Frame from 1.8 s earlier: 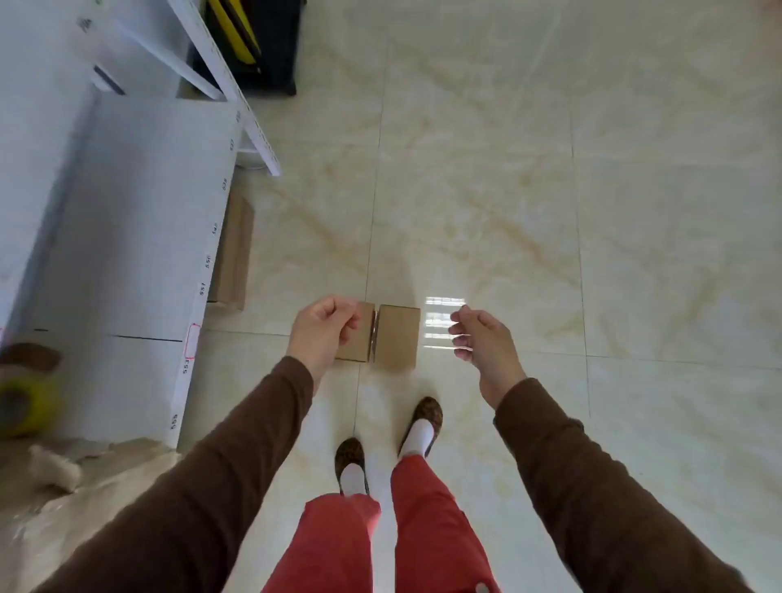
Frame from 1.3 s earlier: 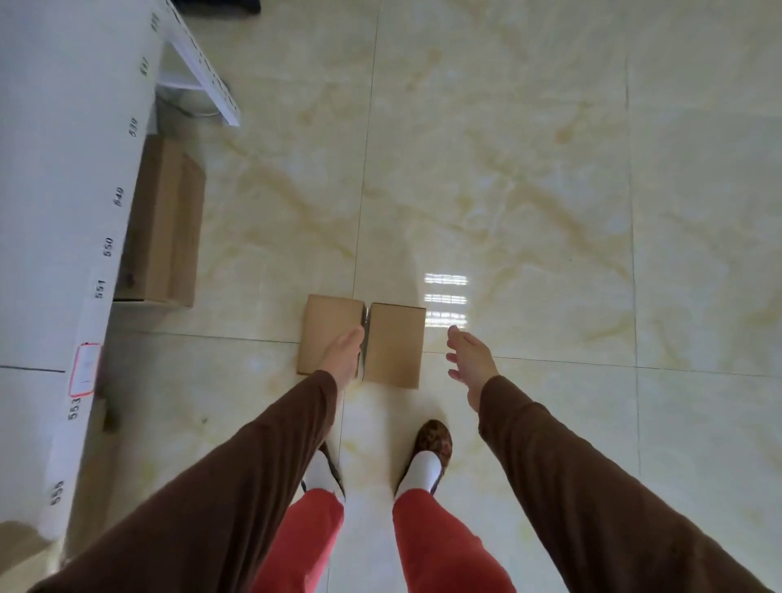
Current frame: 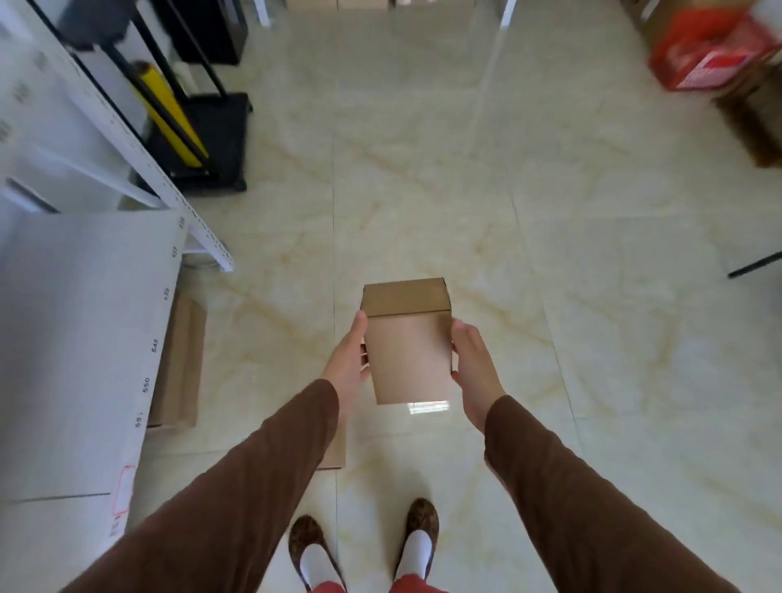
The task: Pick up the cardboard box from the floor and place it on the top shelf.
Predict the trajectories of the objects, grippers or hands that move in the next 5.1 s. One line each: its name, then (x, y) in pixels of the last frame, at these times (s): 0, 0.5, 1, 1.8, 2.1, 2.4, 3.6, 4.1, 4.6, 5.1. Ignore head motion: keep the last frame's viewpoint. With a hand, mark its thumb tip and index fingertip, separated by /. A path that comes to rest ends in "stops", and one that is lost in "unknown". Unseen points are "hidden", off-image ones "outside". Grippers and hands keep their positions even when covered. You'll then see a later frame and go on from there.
small brown cardboard box with shipping label: (408, 340) outside outside outside outside outside outside outside outside outside
left hand: (367, 311)/(381, 327) outside/(562, 36) outside outside outside outside outside outside outside outside
right hand: (455, 320)/(441, 327) outside outside outside outside outside outside outside outside outside

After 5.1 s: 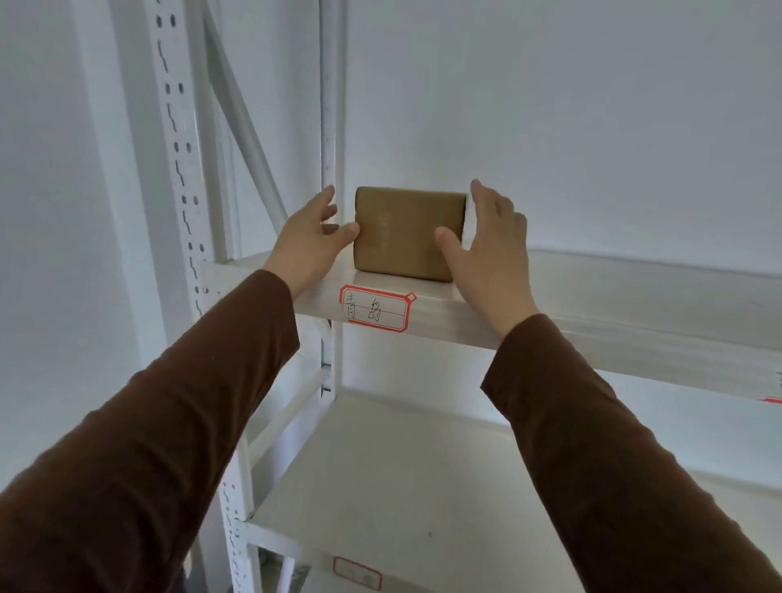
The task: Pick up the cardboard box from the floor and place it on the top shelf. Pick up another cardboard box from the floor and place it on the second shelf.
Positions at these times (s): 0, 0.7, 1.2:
left hand: (357, 222)/(331, 184) outside unknown
right hand: (445, 228)/(473, 187) outside unknown

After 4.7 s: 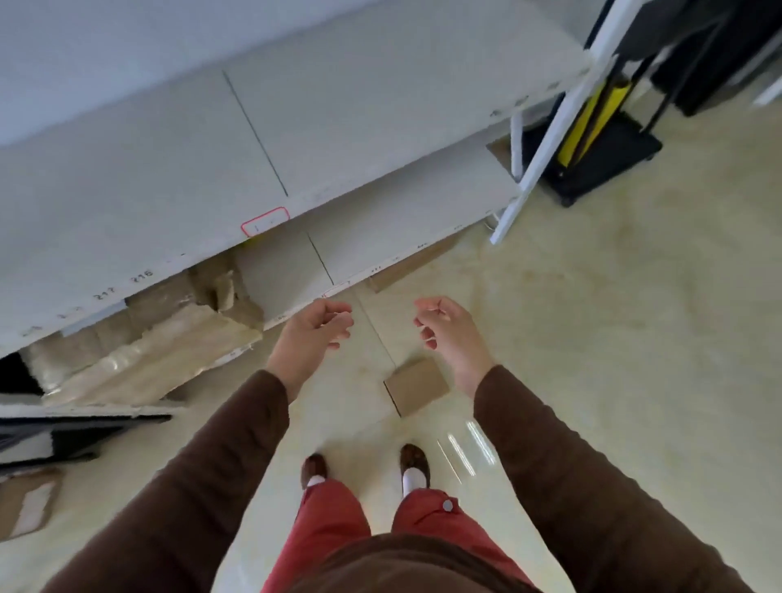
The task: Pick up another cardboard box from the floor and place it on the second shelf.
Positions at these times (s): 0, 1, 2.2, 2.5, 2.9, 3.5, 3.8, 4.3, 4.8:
small brown cardboard box with shipping label: (417, 386) (417, 386) (478, 361) (629, 346) outside outside outside outside outside
left hand: (344, 319)/(350, 315) (391, 365)/(395, 366) (454, 351)/(464, 335) (582, 324)/(596, 292) unknown
right hand: (422, 316)/(414, 310) (428, 402)/(430, 398) (485, 388)/(494, 378) (680, 414)/(689, 394) unknown

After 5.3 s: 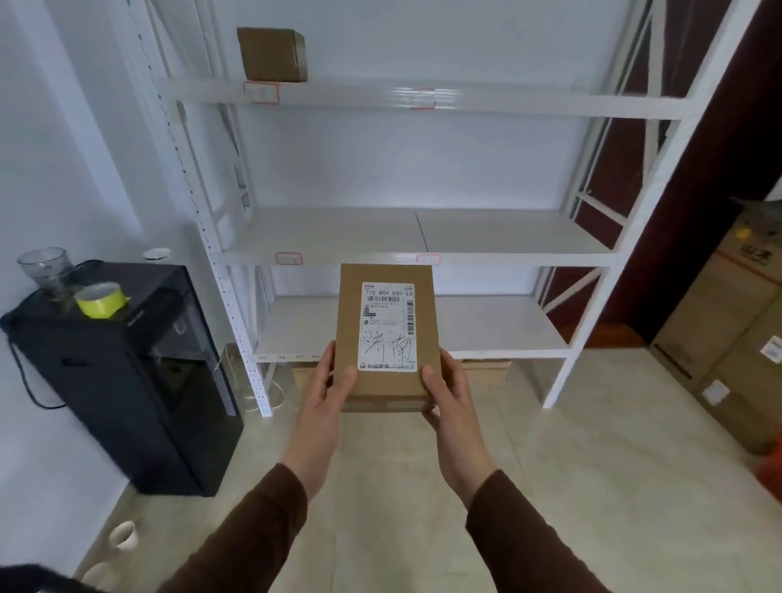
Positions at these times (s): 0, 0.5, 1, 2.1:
small brown cardboard box with shipping label: (387, 335) (331, 237) (294, 212) (297, 209)
left hand: (352, 362)/(336, 335) (308, 255)/(306, 254) (273, 217)/(275, 220) (278, 207)/(273, 214)
right hand: (424, 367)/(432, 345) (357, 247)/(358, 247) (312, 216)/(314, 220) (318, 206)/(323, 211)

